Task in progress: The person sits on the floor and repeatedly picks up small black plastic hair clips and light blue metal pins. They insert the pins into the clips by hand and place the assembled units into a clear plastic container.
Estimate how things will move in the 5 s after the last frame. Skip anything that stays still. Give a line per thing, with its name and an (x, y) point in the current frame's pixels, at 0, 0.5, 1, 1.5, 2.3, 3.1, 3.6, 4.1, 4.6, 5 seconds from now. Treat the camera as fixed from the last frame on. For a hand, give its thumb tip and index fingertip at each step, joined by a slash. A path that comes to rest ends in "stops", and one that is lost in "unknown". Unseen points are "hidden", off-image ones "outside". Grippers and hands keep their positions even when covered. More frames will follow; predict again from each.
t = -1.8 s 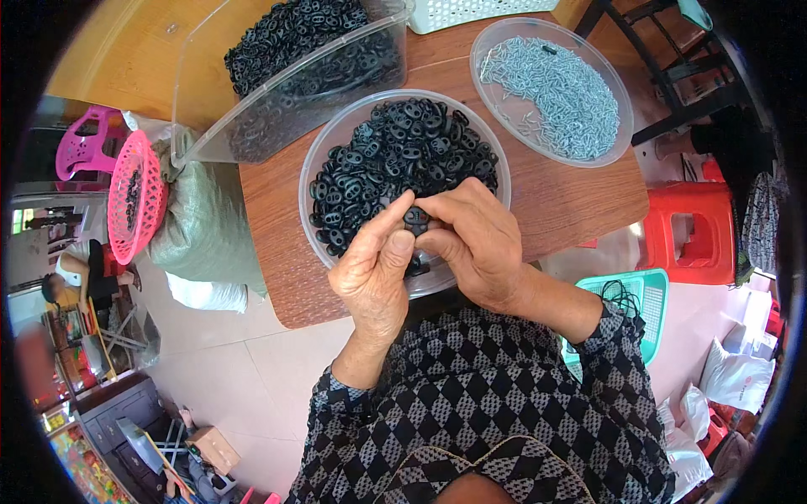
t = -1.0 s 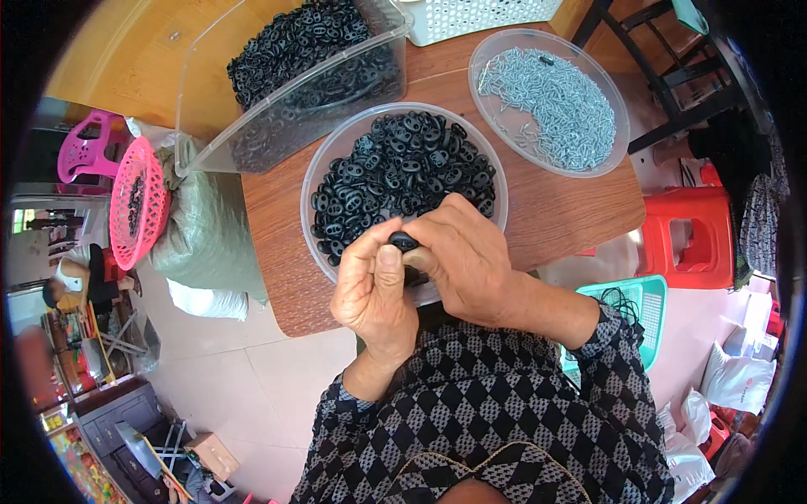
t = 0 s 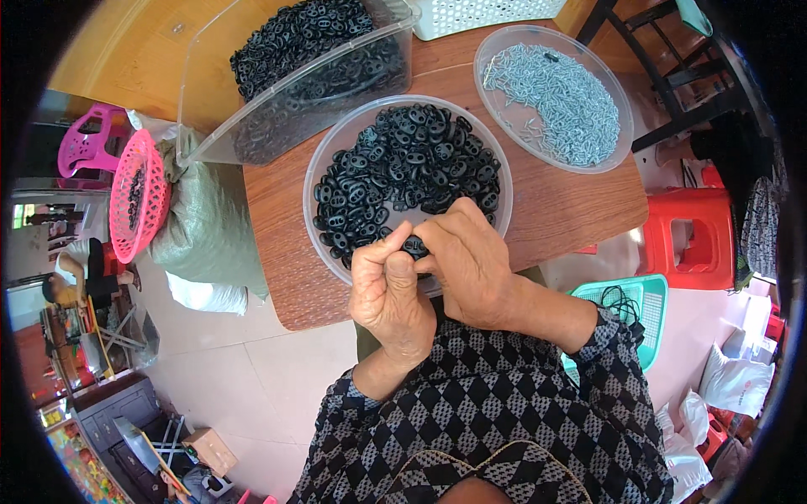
black oval plastic clip: (415, 247) (427, 232) hidden hidden hidden hidden hidden hidden hidden hidden
left hand: (399, 257)/(396, 233) (406, 240)/(409, 214) (369, 234)/(360, 219) (408, 220)/(419, 200) unknown
right hand: (424, 264)/(424, 236) (433, 245)/(440, 226) outside (511, 36)/(511, 31) (493, 182)/(488, 172) (435, 229)/(433, 222) (508, 182)/(515, 177) (530, 108)/(530, 100) (517, 108)/(512, 107) (512, 116)/(508, 113)

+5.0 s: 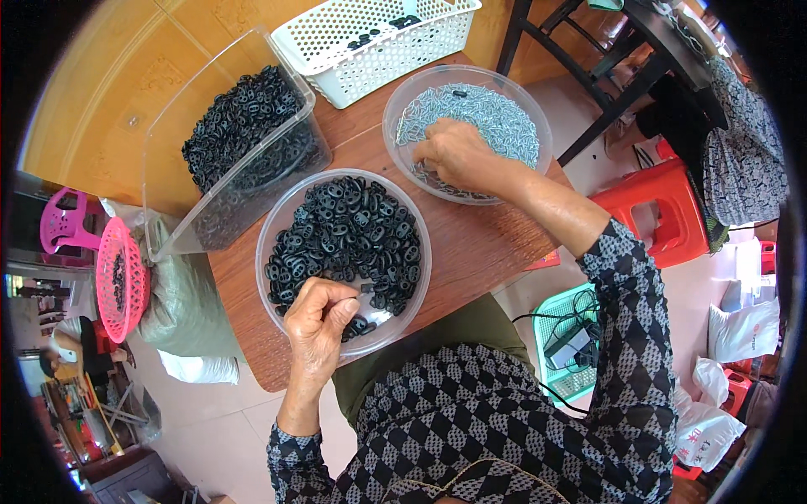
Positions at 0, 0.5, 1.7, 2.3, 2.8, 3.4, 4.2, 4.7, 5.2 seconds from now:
left hand: (359, 300)/(351, 298) (364, 305)/(361, 304) (354, 292)/(351, 279) (357, 295)/(355, 277) (357, 295)/(357, 280) (359, 294)/(354, 280) (343, 294)/(341, 280) (342, 293)/(337, 276) (335, 288)/(332, 271)
right hand: (431, 162)/(426, 159) (435, 161)/(436, 160) (369, 284)/(360, 270) (371, 287)/(362, 269) (372, 288)/(365, 272) (372, 286)/(367, 274) (354, 284)/(349, 277) (356, 283)/(357, 279) (353, 275)/(354, 275)

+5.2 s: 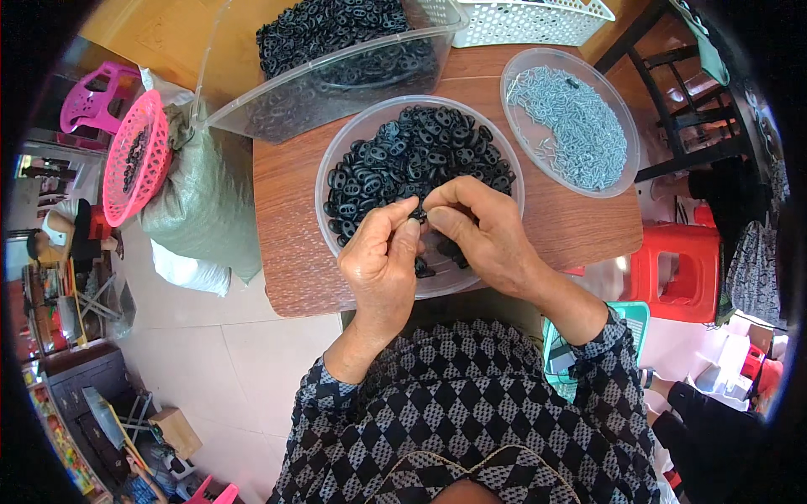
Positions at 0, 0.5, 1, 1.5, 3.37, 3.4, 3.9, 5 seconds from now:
small black plastic clip insert: (417, 214) (413, 225) (387, 216) (391, 215) (393, 208) (394, 207) (404, 211) (411, 217)
light blue metal pin: (424, 215) (418, 220) hidden hidden (402, 205) (403, 204) (408, 205) (415, 212)
left hand: (411, 221)/(413, 202) (407, 232)/(412, 212) (382, 225)/(380, 204) (386, 224)/(384, 203) (396, 211)/(396, 202) (396, 211)/(396, 201) (391, 208)/(399, 202) (398, 212)/(404, 208)
right hand: (440, 213)/(439, 214) (431, 223)/(433, 224) (438, 220)/(431, 210) (434, 223)/(437, 216) (428, 225)/(427, 213) (428, 225)/(426, 212) (433, 216)/(426, 204) (440, 212)/(432, 197)

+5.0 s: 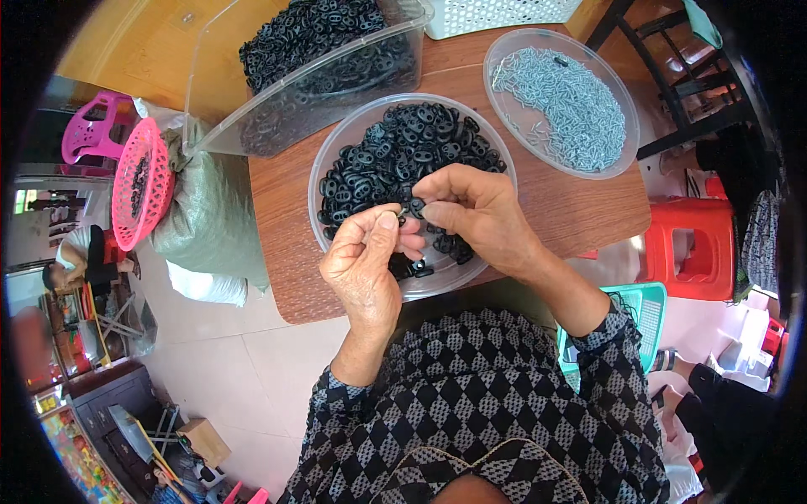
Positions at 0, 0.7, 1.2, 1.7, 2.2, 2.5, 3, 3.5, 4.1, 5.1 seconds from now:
black oval plastic clip shell: (417, 208) (419, 205) (419, 206) (412, 210) (408, 210) (407, 211) (403, 216) (403, 213) (414, 209) (415, 216)
left hand: (387, 214)/(394, 209) (394, 212)/(395, 203) (394, 216)/(398, 205) (397, 220)/(396, 208) (400, 217)/(394, 201) (405, 218)/(398, 197) (397, 221)/(394, 196) (394, 216)/(395, 198) (405, 223)/(401, 192) (414, 223)/(409, 192)
right hand: (431, 209)/(422, 195) (431, 201)/(423, 192) (428, 202)/(420, 193) (426, 211)/(418, 199) (420, 208)/(414, 203) (424, 210)/(418, 205) (421, 213)/(413, 208) (419, 229)/(414, 207) (430, 223)/(421, 195) (424, 237)/(426, 203)

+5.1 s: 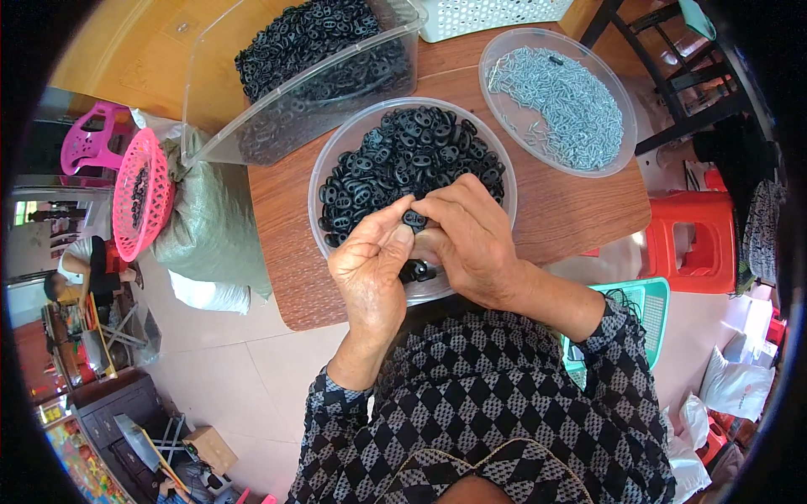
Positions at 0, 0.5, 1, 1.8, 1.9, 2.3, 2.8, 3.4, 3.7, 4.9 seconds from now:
black oval plastic clip shell: (415, 220) (414, 218) (414, 223) (411, 239) (412, 235) (429, 192) hidden hidden hidden hidden
left hand: (414, 228)/(408, 197) (411, 228)/(404, 192) (414, 236)/(404, 198) (407, 247)/(396, 219) (406, 241)/(400, 218) (382, 241)/(377, 217) unknown
right hand: (425, 241)/(426, 207) (424, 237)/(427, 202) (427, 239)/(427, 207) (421, 250)/(418, 224) (421, 249)/(418, 226) (447, 197)/(443, 176) outside (443, 196)/(430, 186) (426, 218)/(416, 207) (543, 125)/(539, 119)

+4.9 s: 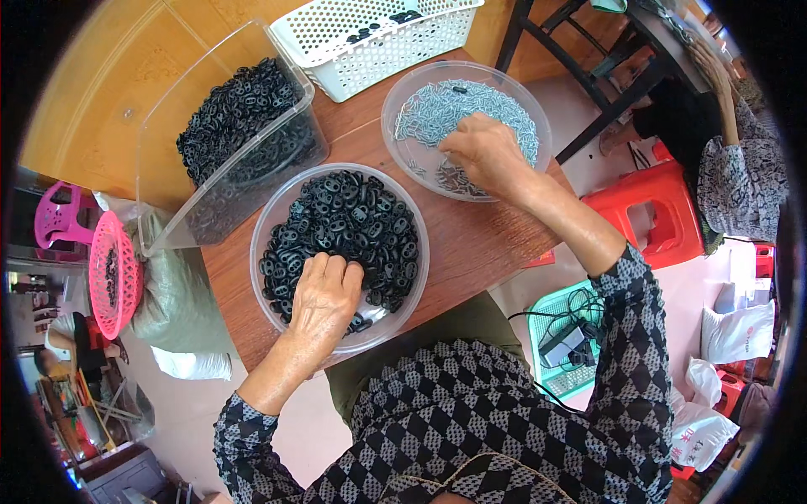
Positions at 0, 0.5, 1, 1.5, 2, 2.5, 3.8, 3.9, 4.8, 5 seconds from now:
small black plastic clip insert: hidden hidden (348, 303) (336, 296) (337, 289) (341, 279) hidden hidden (340, 283) (339, 279)
left hand: (346, 289)/(354, 273) (342, 304)/(350, 287) (345, 307)/(341, 300) (335, 299)/(332, 298) (333, 289)/(333, 289) (338, 280)/(338, 270) (352, 290)/(344, 279) (352, 290)/(345, 281) (338, 285)/(334, 267) (336, 281)/(334, 267)
right hand: (454, 157)/(449, 152) (437, 158)/(438, 156) (423, 150)/(427, 148) (426, 153)/(422, 154) (422, 154)/(426, 152) (428, 170)/(426, 166) (361, 281)/(358, 270) (360, 282)/(356, 269) (355, 278)/(358, 284) (354, 279)/(358, 283)

